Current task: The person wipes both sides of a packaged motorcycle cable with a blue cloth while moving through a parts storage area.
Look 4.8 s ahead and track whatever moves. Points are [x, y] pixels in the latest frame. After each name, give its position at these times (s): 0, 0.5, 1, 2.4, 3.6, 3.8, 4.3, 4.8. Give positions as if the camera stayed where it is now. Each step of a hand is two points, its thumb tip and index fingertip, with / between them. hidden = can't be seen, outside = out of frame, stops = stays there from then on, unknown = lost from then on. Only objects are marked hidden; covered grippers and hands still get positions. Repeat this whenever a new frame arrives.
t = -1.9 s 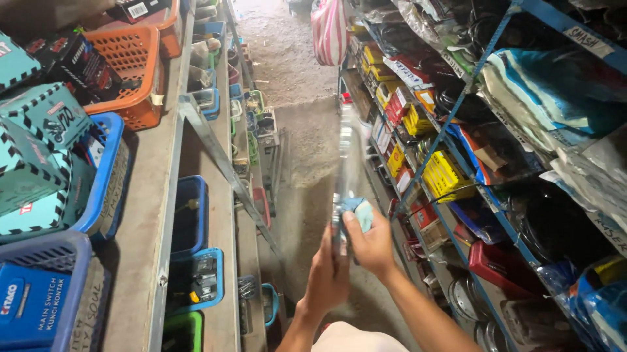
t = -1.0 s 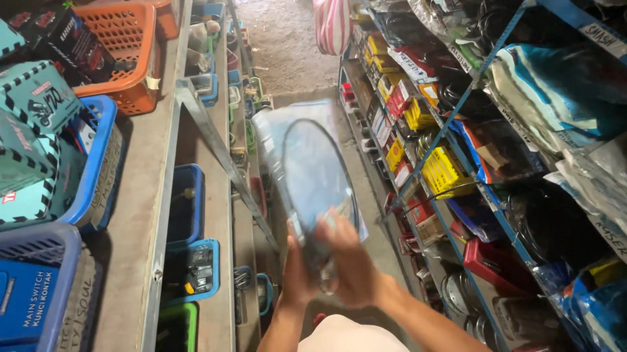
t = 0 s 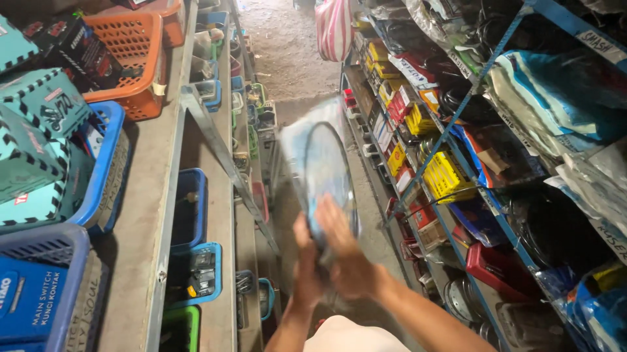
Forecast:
packaged motorcycle cable: [321, 186] [332, 209] [346, 220] [357, 205] [390, 195] [354, 191] [370, 207] [374, 217]
blue cloth: [321, 207] [313, 221] [330, 236] [403, 247] [400, 198] [390, 271] [392, 203] [381, 188]
left hand: [315, 244]/[311, 210] [309, 254]/[324, 233] [310, 261]/[324, 232] [360, 243]/[353, 213] [388, 257]/[383, 229] [355, 257]/[335, 229] [360, 272]/[366, 243] [367, 262]/[368, 228]
right hand: [327, 258]/[317, 216] [315, 255]/[311, 218] [344, 284]/[326, 236] [400, 263]/[390, 222] [404, 241]/[400, 205] [405, 301]/[388, 257] [398, 260]/[380, 215] [385, 218]/[380, 180]

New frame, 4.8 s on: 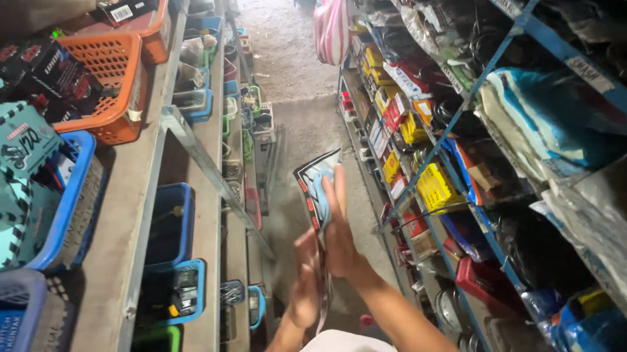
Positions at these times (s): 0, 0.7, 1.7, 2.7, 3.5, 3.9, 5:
packaged motorcycle cable: [321, 220] [320, 219] [310, 217] [328, 253] [312, 238] [284, 243] [312, 221]
blue cloth: [323, 191] [325, 192] [321, 273] [317, 203] [305, 209] [297, 202] [332, 222]
left hand: [306, 265]/[316, 231] [306, 251]/[320, 235] [304, 254]/[301, 235] [311, 252]/[300, 211] [296, 259]/[305, 222] [261, 260]/[277, 220] [308, 219]/[312, 193]
right hand: [324, 221]/[324, 183] [328, 220]/[324, 189] [330, 287]/[311, 242] [324, 234]/[310, 220] [310, 202]/[311, 209] [299, 197]/[306, 205] [321, 226]/[313, 202]

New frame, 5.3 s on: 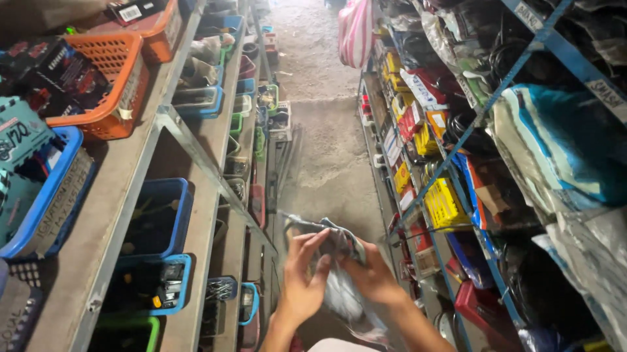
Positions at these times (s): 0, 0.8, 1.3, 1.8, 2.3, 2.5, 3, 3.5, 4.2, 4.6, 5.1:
packaged motorcycle cable: [331, 269] [313, 245] [308, 264] [306, 249] [313, 242] [334, 263] [338, 271] [342, 251] [316, 279] [315, 276] [305, 257]
blue cloth: [353, 249] [366, 227] [296, 239] [299, 306] [307, 297] [323, 218] [342, 211] [398, 209] [356, 235] [358, 237] [407, 201]
left hand: [327, 263]/[328, 232] [307, 263]/[303, 263] [297, 292]/[310, 258] [300, 283]/[294, 259] [288, 279]/[303, 282] [335, 302]/[336, 273] [326, 304]/[334, 263] [314, 305]/[294, 238] [311, 271]/[308, 258] [304, 275]/[301, 264] [265, 263]/[265, 253]
right hand: [342, 263]/[333, 249] [370, 244]/[366, 229] [316, 301]/[311, 270] [314, 324]/[293, 280] [319, 308]/[298, 271] [343, 250]/[337, 212] [364, 214]/[350, 204] [394, 207]/[386, 222] [365, 235]/[368, 248] [369, 232]/[375, 245] [434, 195]/[407, 192]

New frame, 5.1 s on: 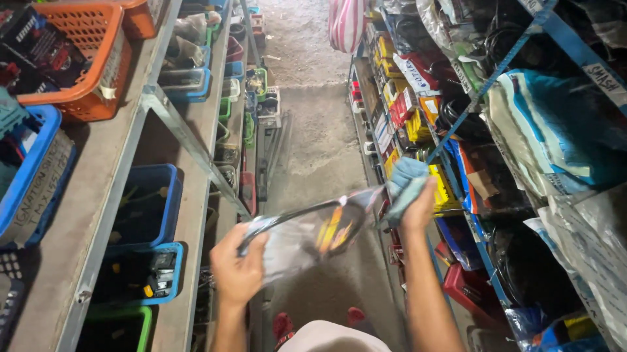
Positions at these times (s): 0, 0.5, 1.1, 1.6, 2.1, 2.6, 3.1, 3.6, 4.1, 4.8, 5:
packaged motorcycle cable: [306, 235] [284, 202] [285, 192] [311, 214] [313, 224] [322, 257] [326, 253] [322, 247] [287, 248] [298, 225] [291, 229]
blue cloth: [406, 186] [384, 202] [381, 186] [309, 186] [322, 178] [316, 222] [382, 179] [373, 192] [410, 189] [367, 199] [393, 197]
left hand: [265, 239]/[266, 229] [224, 224]/[224, 211] [259, 224]/[256, 201] [308, 241]/[305, 228] [310, 247]/[306, 232] [324, 266]/[320, 232] [296, 279]/[301, 260] [294, 272]/[299, 252] [242, 280]/[244, 252] [253, 257]/[253, 227] [234, 254]/[243, 229]
right hand: [433, 181]/[406, 177] [403, 191]/[383, 200] [400, 186]/[378, 182] [312, 219]/[309, 180] [306, 215]/[314, 193] [328, 214]/[318, 212] [395, 167]/[383, 177] [380, 177]/[374, 196] [426, 176]/[407, 175] [373, 187]/[351, 187] [389, 199]/[389, 191]

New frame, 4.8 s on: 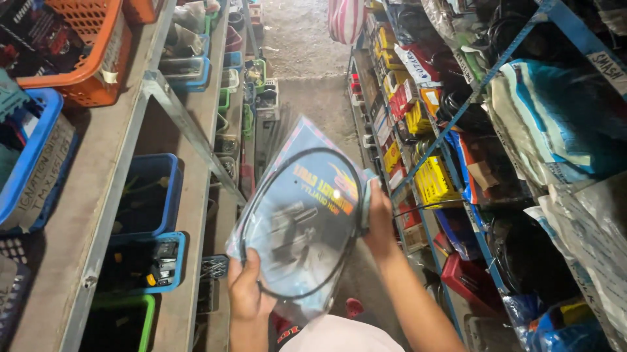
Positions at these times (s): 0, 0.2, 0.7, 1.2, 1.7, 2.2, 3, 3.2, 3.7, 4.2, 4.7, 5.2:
packaged motorcycle cable: [299, 220] [293, 224] [313, 232] [325, 237] [309, 197] [309, 213] [329, 207] [354, 219] [423, 292] outside outside outside
blue cloth: [368, 194] [394, 192] [387, 222] [379, 255] [320, 177] [329, 164] [338, 269] [378, 241] [454, 305] outside outside outside
left hand: [254, 252]/[254, 222] [236, 250]/[244, 224] [222, 240]/[253, 211] [288, 263]/[295, 222] [298, 227]/[308, 234] [294, 251]/[298, 249] [318, 257]/[311, 229] [335, 268]/[338, 247] [394, 309]/[411, 306] [392, 303]/[406, 306] outside outside
right hand: [374, 181]/[352, 182] [390, 193]/[390, 185] [354, 234]/[351, 222] [363, 234]/[358, 228] [324, 203]/[324, 170] [333, 190]/[334, 151] [348, 253]/[360, 224] [374, 270]/[396, 224] [447, 340]/[461, 292] outside outside outside

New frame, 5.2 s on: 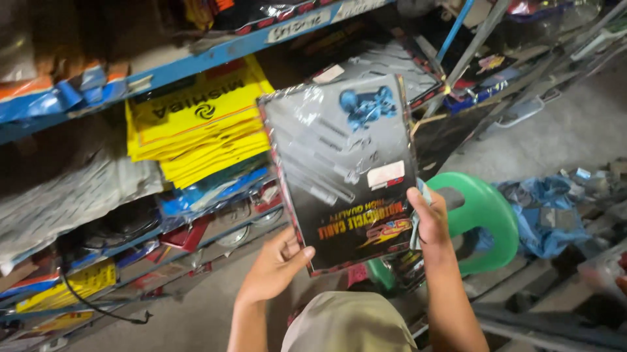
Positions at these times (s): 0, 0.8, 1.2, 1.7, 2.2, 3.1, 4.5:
packaged motorcycle cable: [343, 174] [372, 65] [398, 73] stops
blue cloth: [419, 210] [475, 106] [481, 120] [462, 201] [426, 217] [432, 226] [484, 174]
packaged motorcycle cable: [404, 269] [404, 269] [404, 269] [404, 269] [430, 204] [435, 209] [522, 140]
left hand: [309, 252]/[316, 229] [362, 87]/[360, 87] [433, 79]/[434, 64] [430, 187]/[429, 186] [391, 210]/[382, 201] [401, 218]/[394, 218] [479, 163]/[476, 172]
right hand: [413, 195]/[401, 185] [481, 98]/[471, 79] [490, 115]/[489, 100] [462, 206]/[464, 204] [428, 221]/[427, 222] [436, 229]/[434, 229] [472, 177]/[478, 172]

